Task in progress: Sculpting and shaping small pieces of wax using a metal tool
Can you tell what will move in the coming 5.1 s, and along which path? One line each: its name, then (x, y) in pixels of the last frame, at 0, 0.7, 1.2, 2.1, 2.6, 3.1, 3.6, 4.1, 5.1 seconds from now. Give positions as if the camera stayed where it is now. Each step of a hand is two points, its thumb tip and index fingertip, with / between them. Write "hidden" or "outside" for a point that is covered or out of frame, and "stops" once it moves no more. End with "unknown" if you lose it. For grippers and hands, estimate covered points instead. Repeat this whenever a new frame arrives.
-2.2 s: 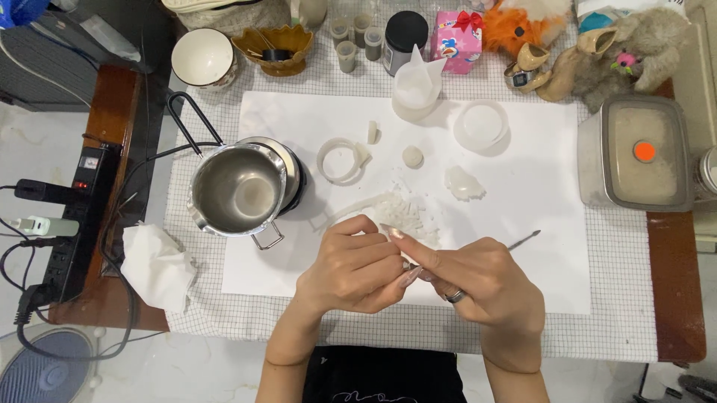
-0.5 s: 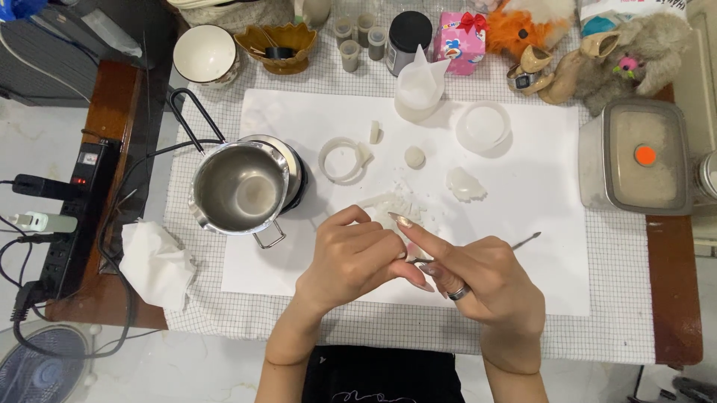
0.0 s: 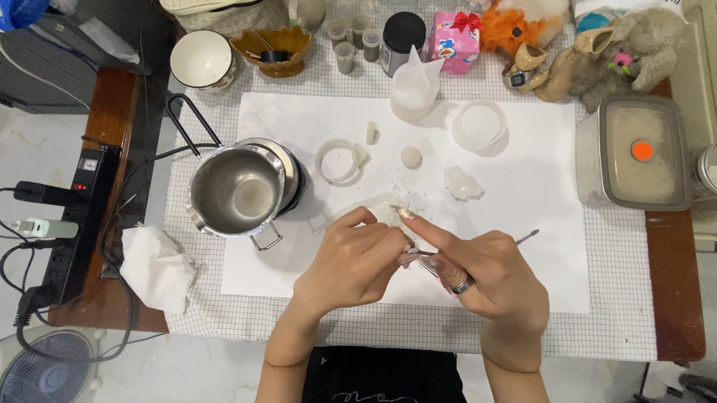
left hand: (395, 241)/(392, 256) (402, 253)/(383, 263) (422, 274)/(381, 265) (410, 251)/(379, 267) (420, 277)/(387, 265) (410, 254)/(381, 266) (424, 290)/(383, 273) (417, 276)/(394, 266) (421, 269)/(395, 259)
right hand: (438, 258)/(416, 221) (443, 263)/(402, 233) (428, 265)/(407, 230) (424, 254)/(398, 225) (435, 266)/(407, 229) (429, 256)/(399, 224) (451, 280)/(394, 243) (451, 277)/(392, 251) (430, 263)/(398, 226)

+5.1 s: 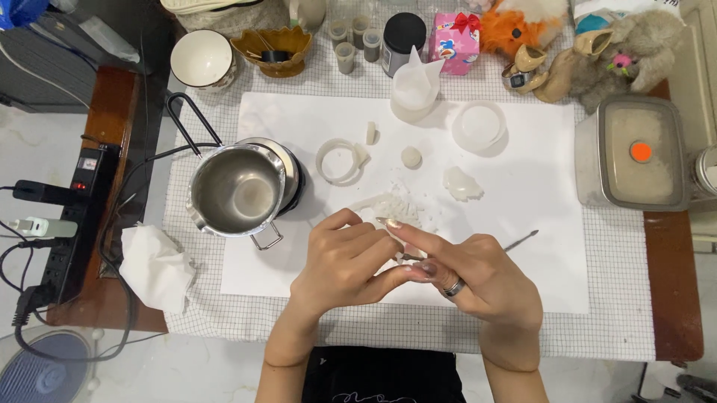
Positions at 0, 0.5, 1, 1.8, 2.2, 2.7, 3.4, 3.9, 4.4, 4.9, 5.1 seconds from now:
metal sculpting tool with flat blade: (465, 254) (466, 252) (464, 251) (461, 244) (503, 223) (526, 232) (495, 231) (491, 229) (496, 217) stops
small white wax piece: (400, 257) (403, 250) hidden hidden hidden hidden hidden hidden hidden hidden (419, 171)
left hand: (421, 269)/(395, 258) (412, 254)/(396, 258) (409, 254)/(393, 263) (410, 236)/(395, 239) (408, 221)/(385, 233) (362, 286)/(345, 296) (371, 287)/(364, 295) (357, 210)/(360, 194) (368, 210)/(372, 184) (391, 186)/(387, 191) (421, 175)/(410, 184)
right hand: (429, 263)/(398, 226) (433, 261)/(400, 229) (433, 262)/(401, 231) (454, 248)/(415, 213) (477, 207)/(481, 177) (490, 224)/(490, 182) (465, 219)/(473, 187) (462, 220)/(466, 188) (471, 207)/(474, 176) (471, 206)/(472, 171) (469, 206)/(467, 171)

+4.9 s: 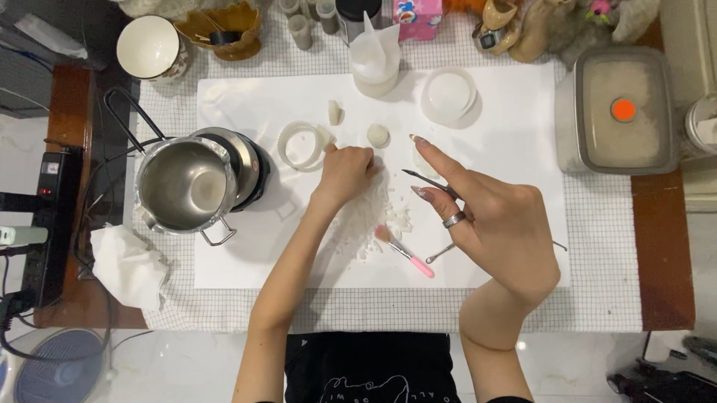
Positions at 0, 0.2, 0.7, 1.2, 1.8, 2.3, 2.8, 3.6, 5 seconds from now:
metal sculpting tool with flat blade: (454, 193) (450, 192) (447, 206) (414, 205) (417, 217) (408, 222) (412, 212) (406, 211) (412, 201)
small white wax piece: hidden (382, 150) (357, 186) (342, 192) (352, 207) (356, 215) (357, 204) (344, 211) (332, 197)
left hand: (367, 167)/(363, 173) (383, 155)/(374, 165) (362, 196)/(369, 175) (339, 198)/(356, 174) (345, 212)/(359, 188) (356, 217)/(356, 204) (355, 210)/(353, 195) (356, 218)/(350, 196) (339, 203)/(331, 181)
right hand: (427, 186)/(423, 148) (425, 187)/(417, 148) (461, 227)/(403, 179) (400, 197)/(389, 187) (393, 214)/(386, 212) (384, 218)/(385, 215) (379, 206)/(378, 204) (379, 218)/(377, 214) (387, 192)/(386, 186)

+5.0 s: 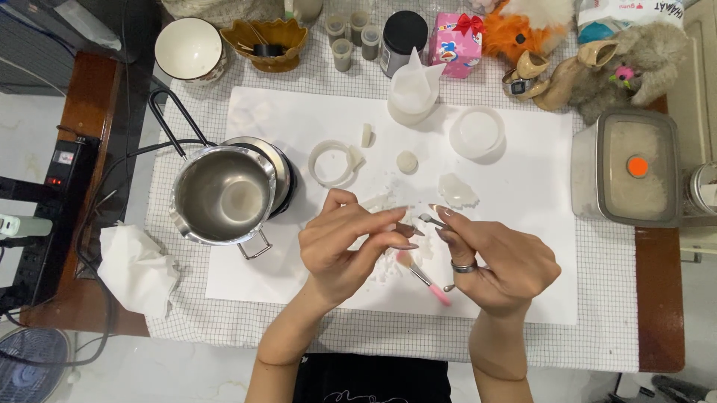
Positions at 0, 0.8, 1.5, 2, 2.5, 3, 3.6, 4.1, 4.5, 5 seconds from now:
metal sculpting tool with flat blade: (473, 237) (470, 249) (473, 245) (475, 239) (464, 252) (465, 249) (464, 255) (470, 260) stops
small white wax piece: (401, 227) (411, 241) (414, 244) (407, 249) (400, 254) (403, 245) (399, 252) (403, 260) stops
left hand: (407, 233)/(402, 212) (414, 244)/(424, 222) (410, 243)/(424, 228) (404, 240)/(415, 216) (414, 264)/(414, 237) (424, 255)/(401, 253) (423, 266)/(396, 258) (420, 263)/(408, 261) (423, 265)/(409, 256) (423, 267)/(406, 263)
right hand: (449, 226)/(445, 219) (439, 244)/(438, 239) (440, 244)/(434, 238) (450, 231)/(448, 221) (430, 254)/(429, 245) (429, 241)/(428, 236) (429, 251)/(426, 244) (433, 258)/(428, 254) (435, 257)/(428, 253) (438, 256)/(431, 248)

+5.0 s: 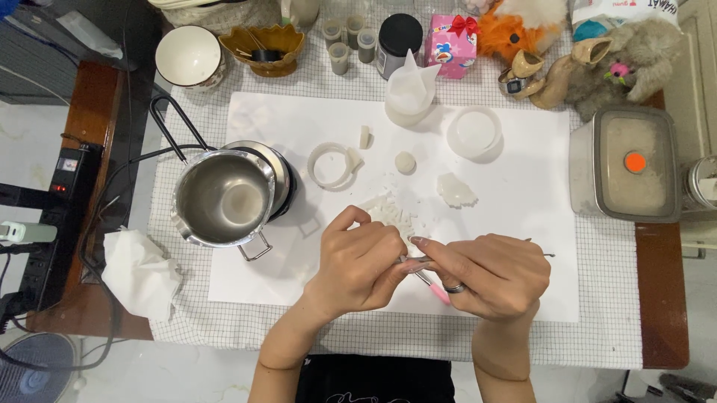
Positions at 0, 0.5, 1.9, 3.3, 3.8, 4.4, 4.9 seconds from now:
metal sculpting tool with flat blade: (465, 253) (460, 249) (459, 242) (453, 227) (458, 236) (459, 243) (457, 228)
small white wax piece: (402, 259) (395, 248) (397, 236) hidden hidden (397, 234) (395, 237)
left hand: (417, 264)/(402, 261) (411, 252)/(395, 262) (414, 245)/(399, 241) (405, 232)/(387, 234) (398, 223)/(419, 209) (404, 233)/(407, 236) (415, 234)/(407, 243)
right hand: (431, 253)/(425, 245) (438, 240)/(423, 235) (422, 234)/(420, 229) (423, 219)/(418, 219) (425, 222)/(424, 225) (425, 231)/(422, 230) (422, 220)/(418, 224)

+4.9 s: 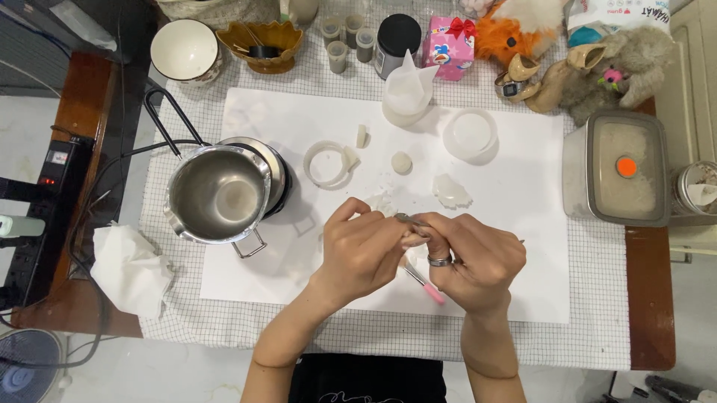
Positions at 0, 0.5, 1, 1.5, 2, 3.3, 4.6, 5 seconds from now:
metal sculpting tool with flat blade: (457, 229) (462, 246) (455, 241) (455, 243) (455, 242) (459, 252) (463, 243) (460, 238)
left hand: (415, 234)/(406, 243) (415, 249)/(400, 247) (418, 249)/(388, 253) (418, 254)/(389, 254) (419, 249)/(401, 242) (422, 258)/(391, 251) (410, 242)/(394, 251) (413, 237)/(387, 242)
right hand: (422, 220)/(418, 224) (425, 239)/(422, 239) (423, 246)/(399, 235) (424, 250)/(400, 238) (430, 248)/(413, 229) (426, 248)/(418, 248) (425, 242)/(418, 240) (429, 227)/(424, 222)

